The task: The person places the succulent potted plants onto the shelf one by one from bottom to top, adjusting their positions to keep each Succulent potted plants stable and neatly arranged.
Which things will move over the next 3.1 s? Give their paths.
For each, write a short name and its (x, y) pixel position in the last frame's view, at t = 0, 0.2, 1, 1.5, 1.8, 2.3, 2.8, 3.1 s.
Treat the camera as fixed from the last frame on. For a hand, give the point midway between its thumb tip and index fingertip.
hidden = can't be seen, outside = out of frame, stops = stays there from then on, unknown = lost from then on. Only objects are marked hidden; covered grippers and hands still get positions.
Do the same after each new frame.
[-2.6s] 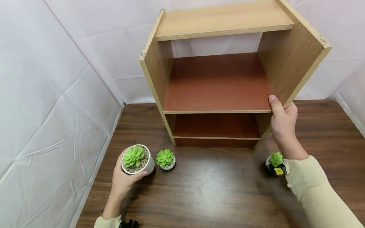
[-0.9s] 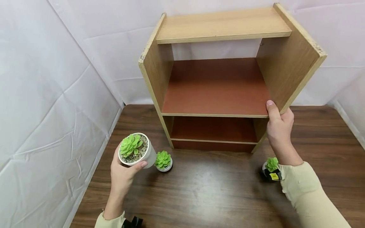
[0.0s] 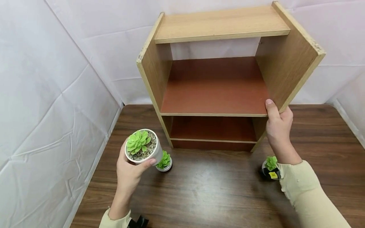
succulent in large white pot with pebbles: (143, 148) (146, 146) (156, 143) (161, 143) (165, 142) (169, 139) (172, 138) (173, 138)
left hand: (149, 146) (152, 145) (163, 143) (167, 142) (170, 141) (174, 139) (177, 137) (179, 136)

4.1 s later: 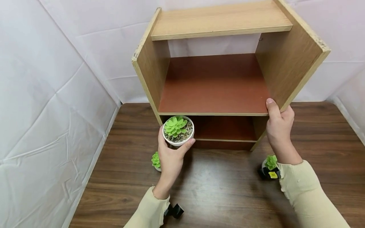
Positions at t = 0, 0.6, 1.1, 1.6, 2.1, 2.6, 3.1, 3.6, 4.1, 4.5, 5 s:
succulent in large white pot with pebbles: (179, 131) (182, 128) (182, 128) (184, 127) (186, 125) stops
left hand: (183, 130) (186, 125) (187, 125) (187, 124) (189, 120) stops

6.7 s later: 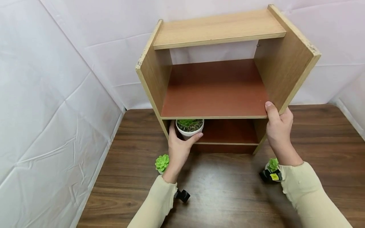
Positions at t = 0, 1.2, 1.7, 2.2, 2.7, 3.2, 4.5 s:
left hand: (189, 123) (187, 131) (187, 134) (185, 138) (181, 140) (175, 145) (165, 148)

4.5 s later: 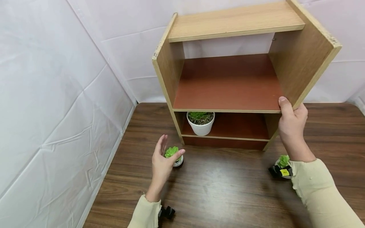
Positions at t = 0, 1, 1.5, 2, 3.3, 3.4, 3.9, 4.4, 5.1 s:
left hand: (176, 141) (174, 145) (173, 149) (173, 151) (176, 154) stops

